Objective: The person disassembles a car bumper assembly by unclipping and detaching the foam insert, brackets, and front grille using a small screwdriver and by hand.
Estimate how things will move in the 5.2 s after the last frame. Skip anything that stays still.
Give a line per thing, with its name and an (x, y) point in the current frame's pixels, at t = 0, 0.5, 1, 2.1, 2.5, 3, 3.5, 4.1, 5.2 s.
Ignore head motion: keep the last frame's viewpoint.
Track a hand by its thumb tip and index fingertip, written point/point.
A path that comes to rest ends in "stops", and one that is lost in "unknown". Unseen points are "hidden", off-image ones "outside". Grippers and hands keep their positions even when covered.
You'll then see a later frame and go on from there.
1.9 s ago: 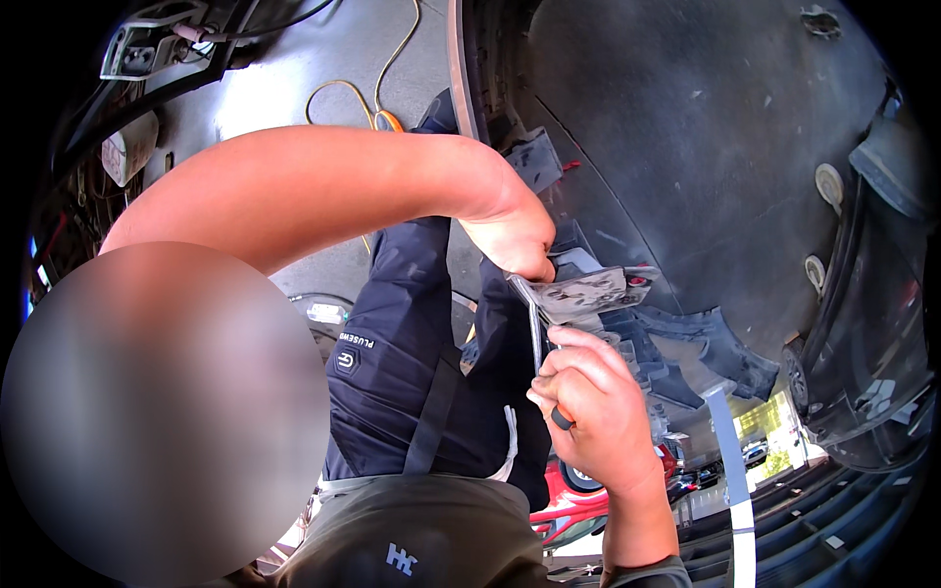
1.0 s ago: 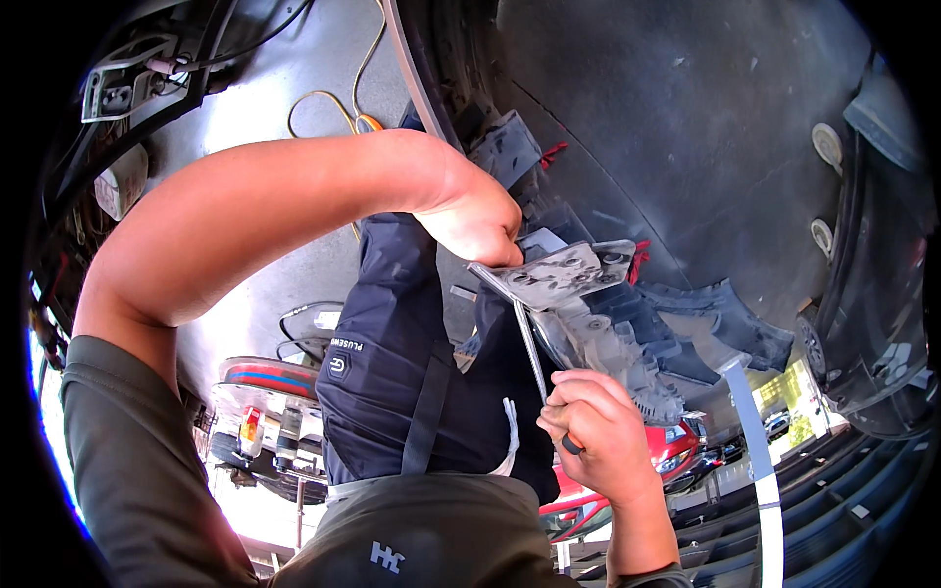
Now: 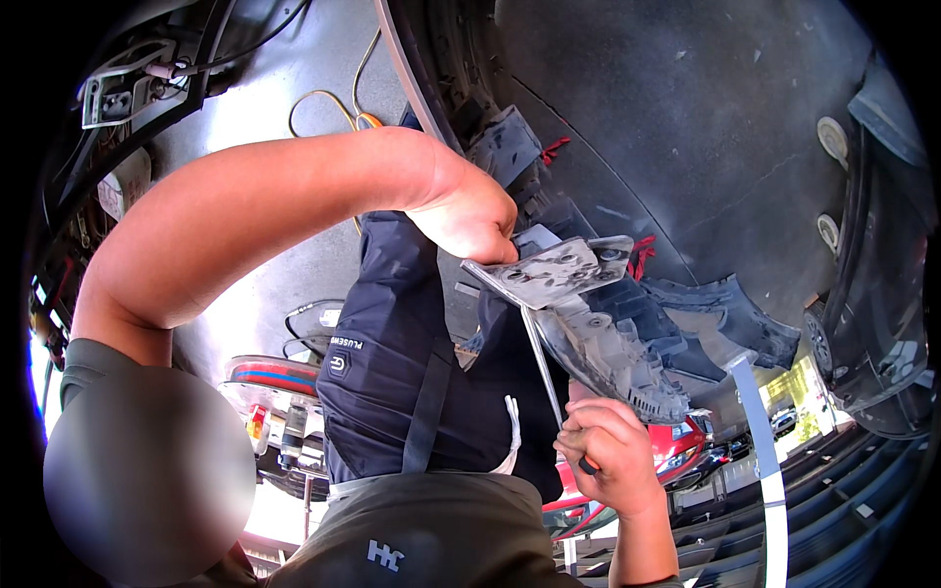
black car bumper with grille: (582, 276) (581, 274) (584, 274) (578, 258) (572, 250) (562, 240) (550, 237) (554, 230) (568, 251)
small orange and black screwdriver: (587, 462) (605, 460) (633, 424) (548, 383) (573, 377) (535, 381) (526, 402) (502, 413) (497, 379)
left hand: (502, 258)/(462, 257) (493, 252)/(453, 253) (451, 261)/(428, 261) (426, 300)/(410, 284) (412, 306)/(412, 294) (420, 314)/(425, 306) (397, 322)/(402, 310) (420, 330)/(437, 331) (442, 304)/(461, 293)
right hand: (561, 447)/(570, 443) (576, 449)/(586, 439) (642, 443)/(629, 395) (527, 409)/(553, 375) (555, 386)/(565, 364) (543, 397)/(528, 385) (529, 412)/(512, 407) (496, 414)/(477, 412) (489, 381)/(474, 378)

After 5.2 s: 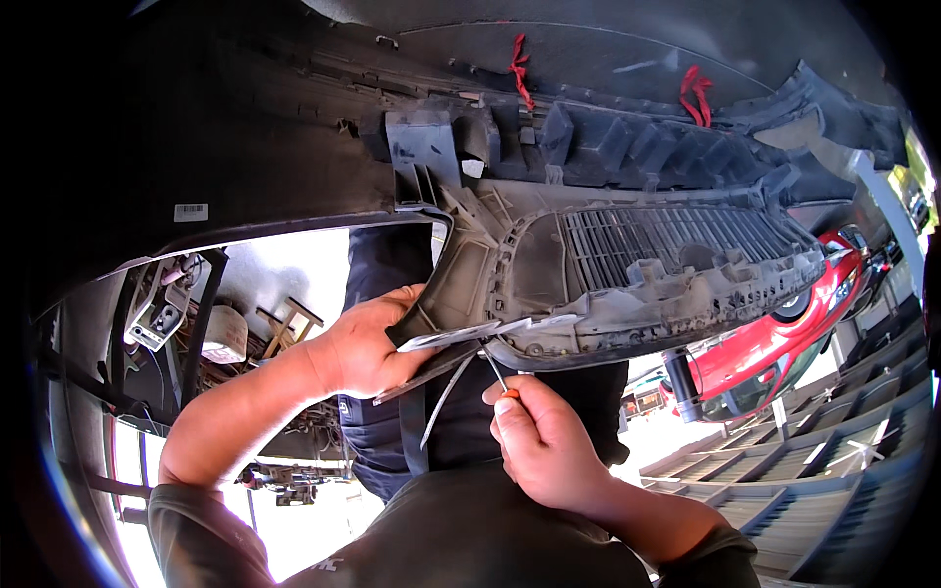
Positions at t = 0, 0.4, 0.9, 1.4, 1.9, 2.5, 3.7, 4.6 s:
black car bumper with grille: (544, 198) (556, 211) (547, 205) (541, 201) (539, 211) (554, 193) (511, 180) (506, 170)
small orange and black screwdriver: (510, 394) (507, 390) (518, 378) (500, 380) (491, 386) (545, 438) (549, 235) (513, 211)
left hand: (429, 350)/(450, 320) (438, 340)/(451, 328) (434, 334)/(441, 309) (445, 343)/(446, 318) (444, 338)/(457, 324) (438, 347)/(461, 317) (440, 386)/(457, 352) (434, 379)/(446, 357)
right hand: (497, 403)/(488, 401) (491, 399)/(483, 396) (509, 382)/(496, 400) (486, 382)/(477, 392) (473, 392)/(466, 393) (546, 437)/(519, 441) (561, 236)/(552, 227) (526, 203)/(512, 200)

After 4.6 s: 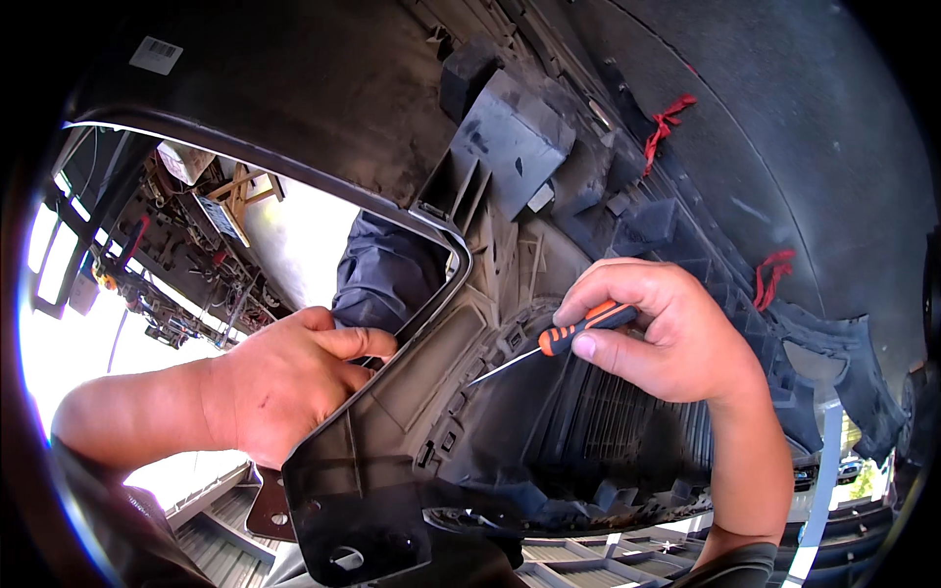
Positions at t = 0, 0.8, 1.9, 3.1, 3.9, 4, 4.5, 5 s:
black car bumper with grille: (581, 257) (580, 262) (579, 254) (583, 245) (570, 271) (556, 266) (524, 265) (516, 267)
small orange and black screwdriver: (556, 340) (544, 345) (508, 347) (527, 334) (529, 480) (518, 483) (508, 485) (489, 487)
left hand: (333, 449)/(360, 425) (324, 441)/(337, 419) (331, 449)/(336, 422) (348, 420)/(359, 413) (341, 460)/(370, 434) (343, 462)/(374, 434) (371, 460)/(371, 426) (382, 457)/(366, 423)
right hand: (580, 344)/(567, 323) (564, 347)/(551, 335) (520, 370)/(512, 346) (542, 348)/(535, 330) (537, 520)/(527, 482) (525, 524)/(518, 489) (510, 510)/(507, 481) (476, 531)/(489, 484)

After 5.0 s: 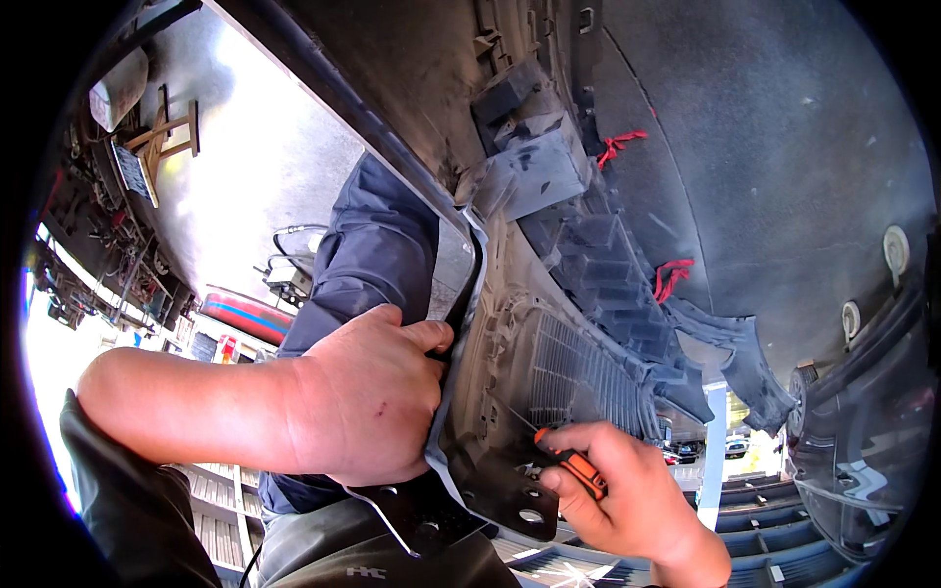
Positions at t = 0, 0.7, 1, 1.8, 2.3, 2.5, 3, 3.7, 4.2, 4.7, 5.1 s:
black car bumper with grille: (544, 272) (546, 268) (545, 271) (548, 268) (549, 271) (549, 273) (556, 277) (562, 281) (565, 277) stops
small orange and black screwdriver: (553, 444) (534, 444) (533, 439) (520, 435) (538, 429) (541, 422) (545, 400) (550, 372) (555, 344) (528, 365) (521, 356)
left hand: (421, 444)/(391, 414) (423, 446)/(400, 414) (414, 443)/(407, 411) (404, 446)/(430, 410) (413, 438)/(423, 407) (419, 435)/(442, 407) (385, 424)/(397, 400) (375, 423)/(387, 393) (372, 451)/(402, 397) (374, 449)/(398, 398) (366, 440)/(389, 393)
right hand: (548, 481)/(555, 441) (535, 488)/(539, 445) (544, 475)/(539, 447) (524, 460)/(523, 460) (516, 443)/(516, 438) (520, 435)/(520, 431) (528, 397)/(524, 406) (544, 359)/(530, 386) (552, 359)/(531, 375) (550, 365)/(532, 377) (543, 352)/(518, 362)

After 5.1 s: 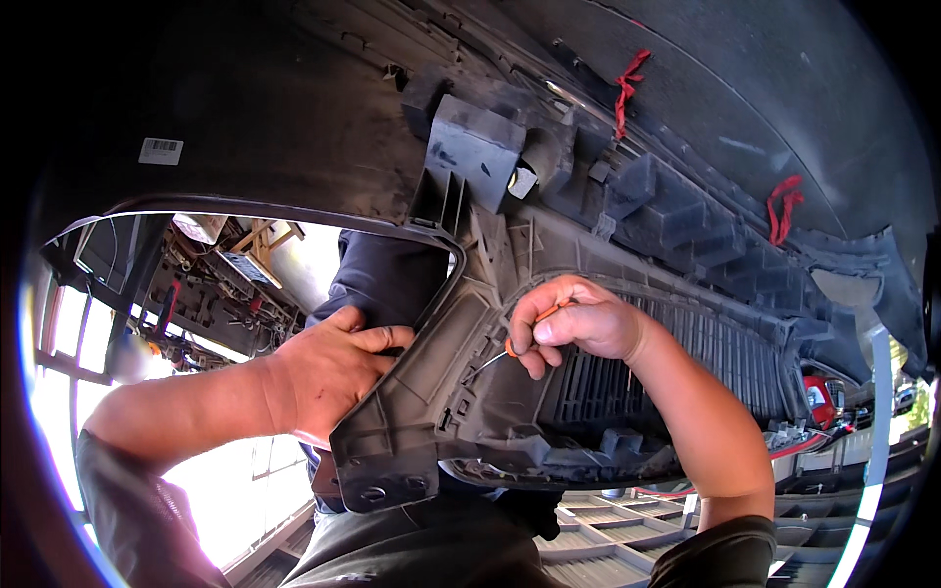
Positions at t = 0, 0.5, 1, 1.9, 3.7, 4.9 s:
small orange and black screwdriver: (515, 344) (512, 338) (519, 331) (516, 344) (556, 355) (541, 396)
right hand: (540, 335)/(518, 351) (523, 314)/(504, 328) (500, 341)/(501, 344) (487, 361)/(514, 356) (542, 378)/(550, 352) (526, 421)/(522, 390)

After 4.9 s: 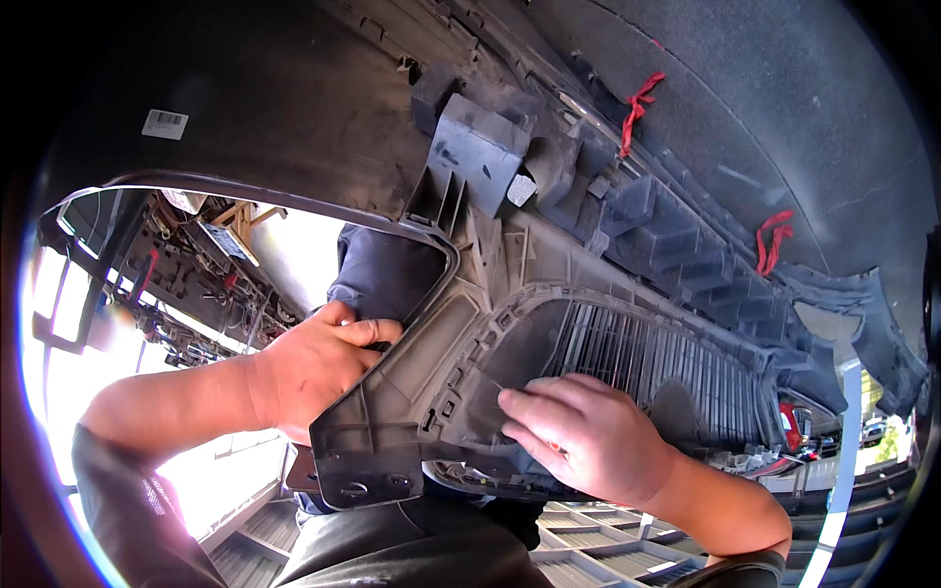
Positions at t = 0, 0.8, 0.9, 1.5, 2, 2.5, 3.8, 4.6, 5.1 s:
black car bumper with grille: (573, 253) (569, 251) (568, 251) (570, 252) (570, 256) (571, 255) (572, 257) (558, 323) (531, 334)
small orange and black screwdriver: (526, 409) (524, 312) (517, 304) (486, 272) (541, 345) (560, 347) (474, 286) (496, 529) (446, 411)
left hand: (351, 432)/(397, 395) (354, 424)/(387, 387) (353, 423)/(389, 389) (357, 418)/(386, 384) (351, 425)/(390, 383) (354, 420)/(388, 384) (360, 419)/(388, 388) (364, 406)/(393, 379) (320, 285)/(368, 272)
right hand: (510, 432)/(509, 402) (489, 327)/(507, 329) (482, 317)/(500, 318) (461, 300)/(483, 300) (531, 370)/(533, 355) (554, 361)/(553, 346) (457, 321)/(475, 295) (458, 527)/(456, 513) (427, 389)/(454, 384)

